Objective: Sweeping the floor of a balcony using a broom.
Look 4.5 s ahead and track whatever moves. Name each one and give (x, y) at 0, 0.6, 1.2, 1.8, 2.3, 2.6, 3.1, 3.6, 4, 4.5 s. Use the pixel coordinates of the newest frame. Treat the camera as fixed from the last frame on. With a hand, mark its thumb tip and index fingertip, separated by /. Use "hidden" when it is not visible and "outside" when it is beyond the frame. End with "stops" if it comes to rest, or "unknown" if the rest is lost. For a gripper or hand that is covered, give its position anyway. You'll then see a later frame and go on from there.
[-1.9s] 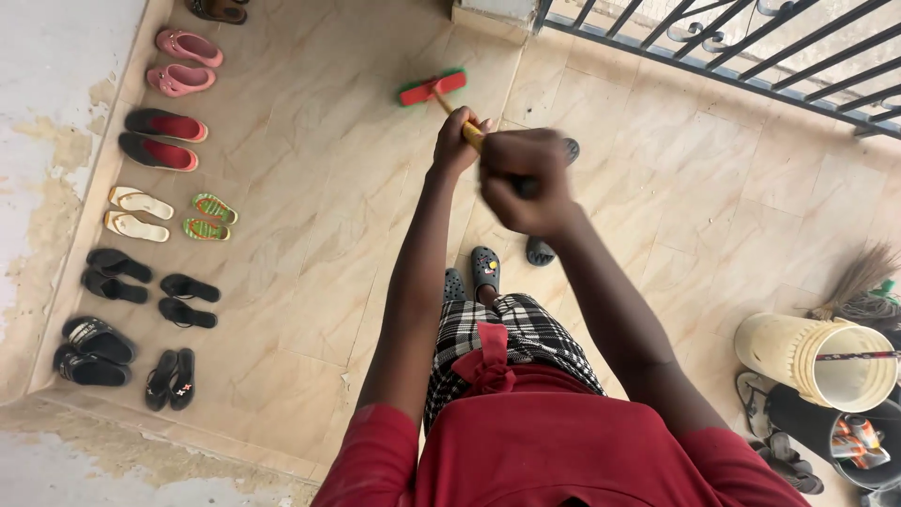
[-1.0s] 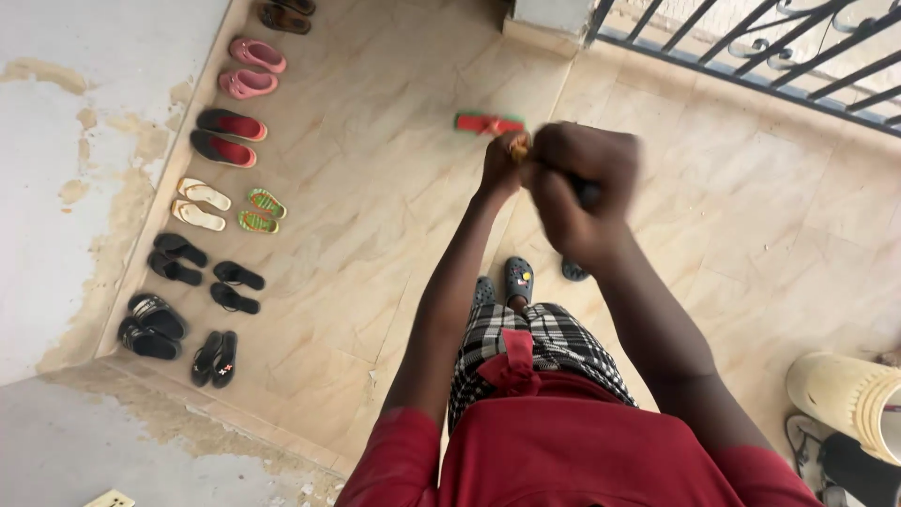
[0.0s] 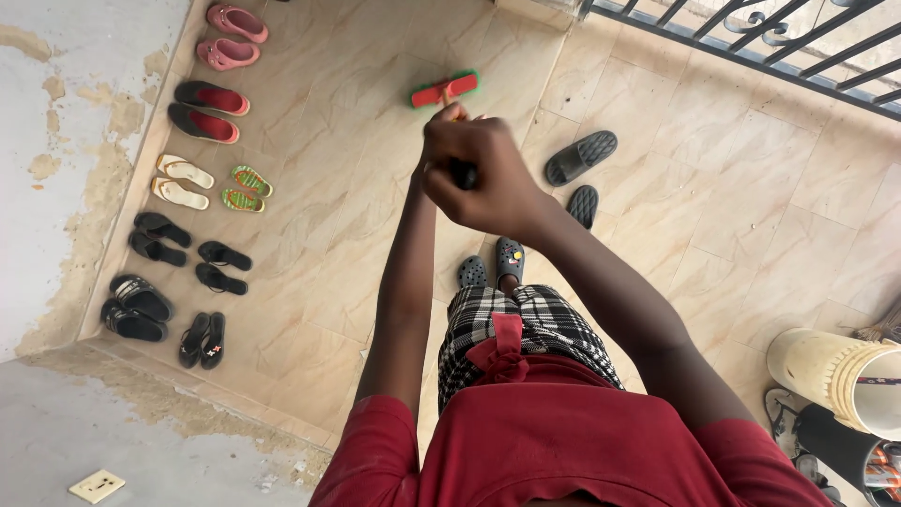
yellow-handled broom with red and green head: (449, 115) (482, 182) (414, 142) (392, 173) (380, 180) (408, 194) (334, 194) (374, 229) (314, 227) (375, 258)
left hand: (498, 151)/(485, 154) (510, 176)/(501, 186) (433, 133)/(432, 152) (439, 170)/(427, 171) (405, 164)/(403, 178) (449, 176)/(439, 187) (365, 180)/(356, 182) (424, 199)/(416, 209) (355, 212)/(344, 205) (431, 223)/(426, 227)
right hand: (439, 172)/(456, 170) (512, 140)/(557, 154) (436, 187)/(451, 181) (383, 231)/(419, 226) (389, 208)/(406, 209) (366, 173)/(422, 190) (340, 221)/(345, 216) (275, 207)/(331, 224) (312, 254)/(327, 254) (270, 265)/(332, 277)

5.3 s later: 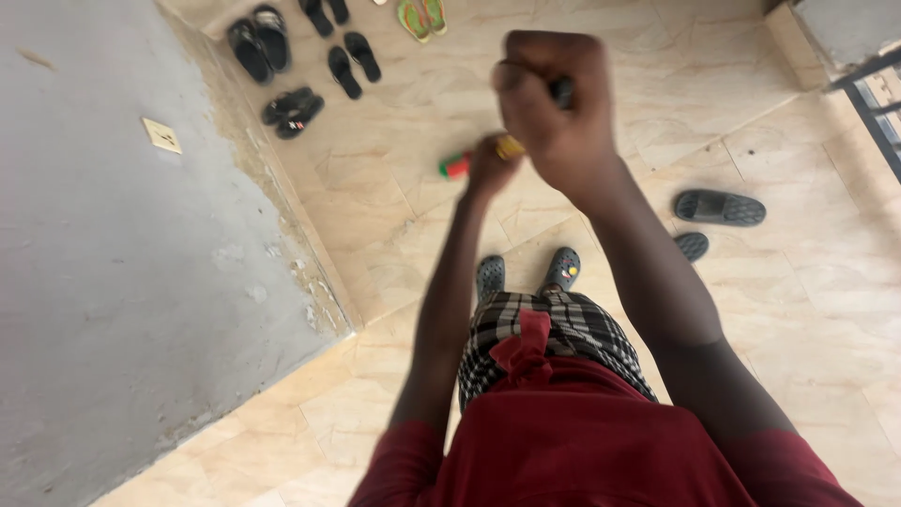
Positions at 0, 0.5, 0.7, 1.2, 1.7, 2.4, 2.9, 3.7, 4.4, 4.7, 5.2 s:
yellow-handled broom with red and green head: (500, 151) (447, 121) (431, 133) (476, 162) (403, 181) (355, 169) (423, 204) (386, 217) (333, 206) (365, 219) (367, 204)
left hand: (527, 152)/(518, 146) (477, 113)/(461, 125) (460, 131)/(452, 137) (511, 154)/(490, 165) (439, 172)/(431, 176) (395, 157)/(381, 163) (459, 194)/(449, 203) (424, 193)/(412, 206) (352, 186)/(356, 199) (413, 201)/(408, 200) (414, 193)/(403, 189)
right hand: (507, 82)/(536, 114) (478, 128)/(481, 142) (442, 144)/(465, 157) (571, 67)/(573, 85) (389, 198)/(420, 212) (378, 209)/(392, 214) (383, 150)/(433, 189) (375, 219)/(388, 229) (326, 242)/(355, 240) (326, 245)/(336, 255) (358, 239)/(374, 252)

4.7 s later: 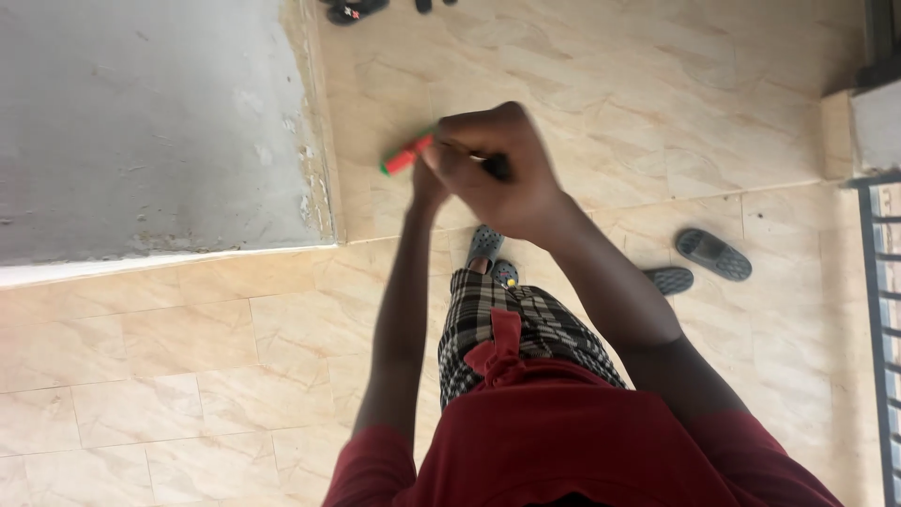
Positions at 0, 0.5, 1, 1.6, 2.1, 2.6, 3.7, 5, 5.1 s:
yellow-handled broom with red and green head: (434, 152) (442, 138) (481, 185) (444, 132) (537, 183) (546, 150) (649, 178) (706, 127) (699, 124)
left hand: (465, 155)/(460, 153) (471, 149)/(462, 140) (506, 182)/(501, 174) (473, 136)/(465, 133) (549, 188)/(536, 190) (555, 156)/(546, 152) (637, 186)/(625, 188) (705, 154)/(674, 151) (699, 153)/(672, 144)
right hand: (439, 156)/(443, 170) (469, 163)/(477, 183) (494, 125)/(540, 168) (451, 146)/(477, 177) (686, 149)/(676, 217) (608, 163)/(616, 195) outside/(833, 189) (799, 169)/(789, 187) (739, 167)/(752, 188)

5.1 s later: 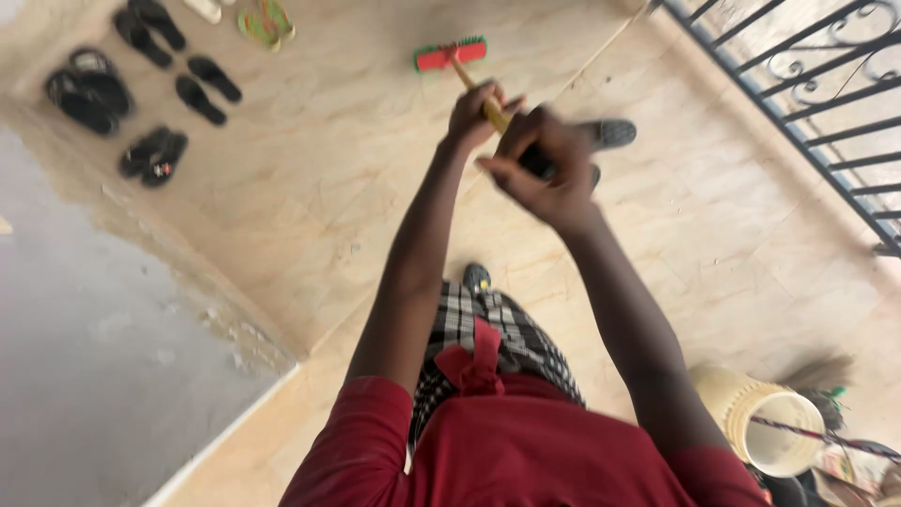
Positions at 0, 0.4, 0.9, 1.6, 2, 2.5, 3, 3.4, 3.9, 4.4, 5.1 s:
yellow-handled broom with red and green head: (486, 104) (491, 134) (513, 88) (525, 125) (495, 108) (503, 124) (479, 120) (465, 123) (432, 106) (430, 161) (413, 155)
left hand: (524, 105)/(501, 111) (516, 149)/(509, 148) (529, 125)/(522, 105) (541, 153)/(525, 144) (510, 107)/(521, 107) (526, 137)/(512, 143) (503, 128)/(492, 132) (485, 129)/(470, 143) (463, 95)/(461, 91) (460, 160)/(452, 167) (434, 147)/(426, 153)
right hand: (497, 159)/(526, 162) (532, 76)/(550, 123) (490, 101)/(519, 116) (632, 54)/(645, 101) (499, 103)/(523, 113) (576, 7)/(600, 57) (516, 95)/(547, 113) outside/(554, 20) (429, 109)/(461, 117) (395, 74)/(452, 101) (389, 95)/(433, 118)

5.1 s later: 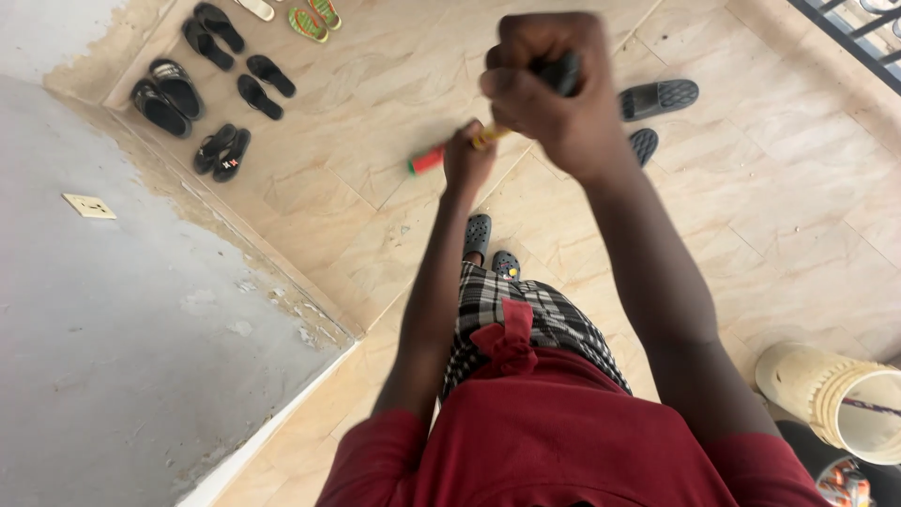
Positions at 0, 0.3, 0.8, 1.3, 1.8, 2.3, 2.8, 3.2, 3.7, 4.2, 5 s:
yellow-handled broom with red and green head: (476, 141) (459, 154) (415, 156) (433, 193) (411, 180) (378, 181) (347, 213) (430, 241) (341, 257) (375, 294) (364, 323)
left hand: (487, 134)/(479, 140) (488, 140)/(471, 150) (438, 148)/(433, 160) (461, 165)/(447, 182) (436, 175)/(428, 179) (420, 173)/(405, 179) (410, 204)/(395, 210) (459, 211)/(453, 209) (377, 235)/(374, 239) (418, 253)/(409, 247) (399, 268)/(392, 275)
right hand: (486, 71)/(529, 98) (500, 107)/(557, 143) (430, 202)/(450, 205) (466, 281)/(512, 276) (428, 198)/(436, 201) (376, 249)/(402, 250) (332, 272)/(330, 274) (416, 257)/(461, 271) (343, 318)/(362, 310) (369, 386)/(384, 392) (321, 386)/(347, 379)

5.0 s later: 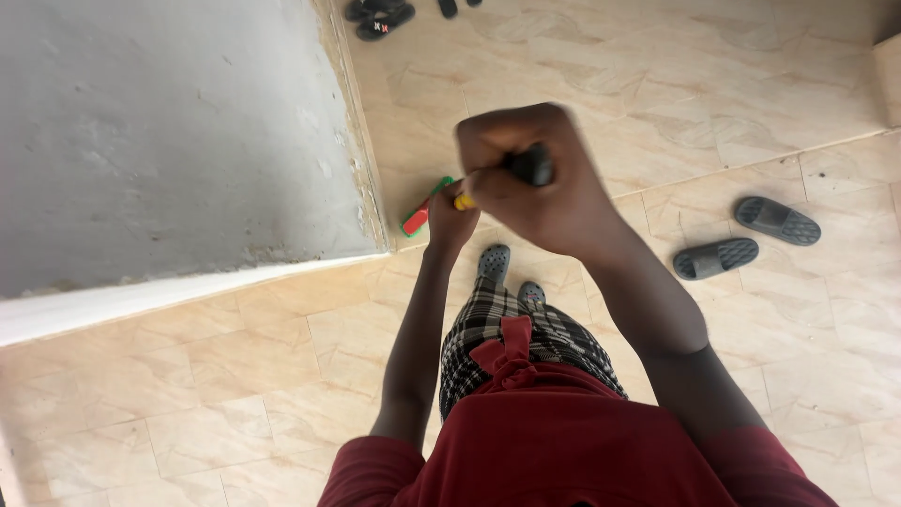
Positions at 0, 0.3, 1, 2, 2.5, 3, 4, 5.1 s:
yellow-handled broom with red and green head: (456, 203) (449, 150) (561, 189) (602, 168) (585, 160) (559, 143) (534, 161) (507, 159)
left hand: (477, 192)/(466, 195) (476, 137)/(462, 152) (577, 183)/(565, 191) (610, 173)/(593, 174) (599, 173)/(591, 162) (588, 176)/(576, 166) (596, 185)/(589, 170) (525, 148)/(528, 156)
right hand: (483, 186)/(522, 185) (478, 197)/(510, 201) (678, 119)/(672, 92) (740, 126)/(755, 163) (625, 166)/(653, 179) (596, 169)/(614, 179) (526, 208)/(577, 217) (525, 169)/(547, 184)

